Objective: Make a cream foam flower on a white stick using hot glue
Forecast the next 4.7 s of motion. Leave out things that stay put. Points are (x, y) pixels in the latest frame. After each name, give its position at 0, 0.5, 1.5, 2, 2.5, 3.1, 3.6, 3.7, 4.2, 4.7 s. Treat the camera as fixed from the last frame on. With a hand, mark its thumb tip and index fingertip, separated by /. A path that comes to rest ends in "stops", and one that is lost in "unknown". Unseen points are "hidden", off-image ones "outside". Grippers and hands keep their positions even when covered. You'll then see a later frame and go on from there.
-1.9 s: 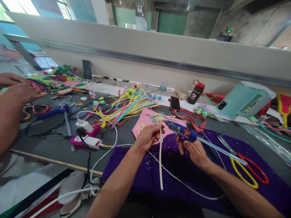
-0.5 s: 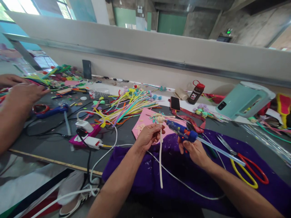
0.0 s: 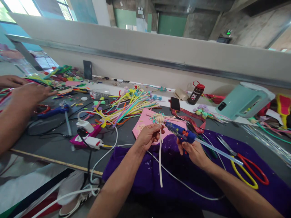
blue hot glue gun: (183, 133) (183, 133) (175, 141) stops
left hand: (162, 126)/(164, 129) (162, 127)/(164, 129) (159, 124)/(161, 125) (159, 124)/(161, 125) (160, 125)/(162, 128) (163, 130)/(164, 133) (164, 132)/(164, 137) stops
right hand: (182, 142)/(179, 152) (182, 141)/(179, 151) (179, 142)/(175, 139) (161, 139)/(163, 141) (173, 123)/(169, 120) (175, 120)/(172, 121) (172, 126)/(170, 127) (171, 127)/(170, 128) (171, 129)/(169, 130) (171, 128)/(169, 131)

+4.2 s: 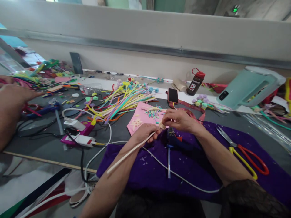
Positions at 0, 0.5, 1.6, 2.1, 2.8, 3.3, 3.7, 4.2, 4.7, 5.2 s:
cream foam flower on white stick: (152, 134) (152, 135) (151, 131) (152, 128) (149, 128) (149, 127) (150, 128) (148, 125) (153, 130) (157, 141)
left hand: (159, 129)/(159, 135) (159, 129)/(160, 135) (157, 122)/(158, 125) (156, 122)/(157, 124) (152, 122)/(151, 122) (150, 121)/(150, 120) (150, 119)/(150, 120) (149, 117)/(147, 118) (154, 122)/(156, 122) (162, 143)/(159, 143)
right hand: (165, 123)/(164, 125) (165, 123)/(163, 126) (170, 110)/(167, 110) (165, 119)/(164, 119) (158, 126)/(157, 127) (149, 136)/(151, 140) (150, 135)/(151, 139) (150, 142)/(153, 146) (187, 134)/(184, 135) (182, 141)/(179, 139)

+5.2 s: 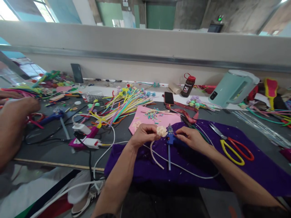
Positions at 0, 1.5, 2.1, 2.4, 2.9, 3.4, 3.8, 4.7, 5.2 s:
cream foam flower on white stick: (157, 136) (150, 128) (152, 128) (151, 129) (152, 129) (151, 127) (151, 129) (148, 125) (145, 124)
blue hot glue gun: (171, 136) (175, 134) (177, 130) (177, 131) (179, 129) (180, 129) (180, 128) (172, 138) (169, 139)
left hand: (161, 137)/(158, 138) (153, 121)/(154, 123) (155, 122)/(153, 126) (155, 122)/(152, 126) (155, 121)/(152, 125) (151, 118)/(153, 120) (151, 120)/(154, 121) (148, 117)/(151, 118) (148, 117)/(150, 118)
right hand: (178, 136)/(176, 135) (178, 141)/(175, 136) (181, 137)/(176, 139) (181, 138)/(175, 140) (183, 137)/(175, 137) (183, 136)/(175, 138) (183, 134)/(175, 136) (175, 145)/(175, 139) (174, 147)/(173, 139)

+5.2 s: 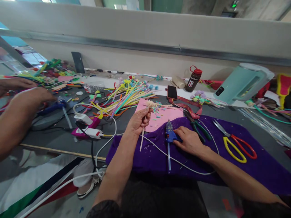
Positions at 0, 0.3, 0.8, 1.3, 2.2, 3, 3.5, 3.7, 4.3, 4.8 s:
cream foam flower on white stick: (146, 116) (147, 117) (147, 119) (147, 117) (168, 150) (172, 166) (152, 169) (156, 170) (151, 159) (150, 153)
blue hot glue gun: (170, 133) (170, 126) (167, 120) (168, 121) (170, 125) stops
left hand: (150, 110)/(152, 111) (150, 110)/(153, 111) (151, 111)/(153, 112) (151, 110)/(153, 112) (164, 157)/(166, 160) (167, 171)/(168, 177) (153, 165)/(158, 161) (156, 167)/(162, 156) (151, 167)/(146, 140) (151, 156)/(150, 150)
right hand: (175, 141)/(174, 133) (173, 133)/(174, 125) (169, 126)/(173, 120) (179, 125)/(179, 119) (176, 173)/(169, 140) (169, 187)/(163, 165) (172, 172)/(167, 158) (160, 183)/(157, 172) (155, 165)/(153, 163) (153, 162)/(151, 164)

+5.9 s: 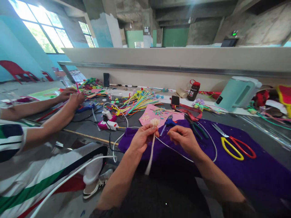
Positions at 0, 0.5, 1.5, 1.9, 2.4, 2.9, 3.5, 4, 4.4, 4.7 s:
cream foam flower on white stick: (154, 134) (160, 137) (162, 136) (161, 136) (162, 134) (163, 133) (165, 130) (165, 129) (163, 132) (163, 129)
left hand: (157, 129)/(157, 130) (164, 133)/(164, 136) (167, 135)/(165, 141) (163, 132)/(166, 133) (165, 133)/(164, 135) (166, 132)/(164, 135) (166, 132)/(165, 132) (166, 132)/(165, 133) (164, 129)/(165, 133) (166, 131)/(164, 132)
right hand: (170, 133)/(169, 135) (168, 131)/(161, 120) (166, 131)/(162, 128) (167, 128)/(164, 126) stops

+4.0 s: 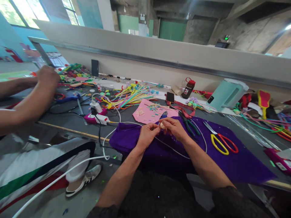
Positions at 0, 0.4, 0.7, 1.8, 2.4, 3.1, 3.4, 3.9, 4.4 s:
cream foam flower on white stick: (161, 126) (159, 128) (159, 126) (160, 125) (158, 125) (157, 131) (157, 131) (158, 127) (147, 131)
left hand: (162, 129)/(160, 130) (160, 126)/(161, 130) (162, 128)/(160, 129) (161, 130)/(160, 128) (157, 126)/(157, 127) (159, 128)/(159, 134) (159, 128)/(160, 131) (159, 129)/(160, 131) (151, 124)/(153, 127)
right hand: (163, 123)/(159, 122) (162, 124)/(159, 122) (162, 125)/(159, 123) (162, 123)/(160, 123) (166, 118)/(162, 120) (161, 131)/(157, 120) (161, 130)/(158, 122) (163, 125)/(158, 119) (161, 125)/(157, 124)

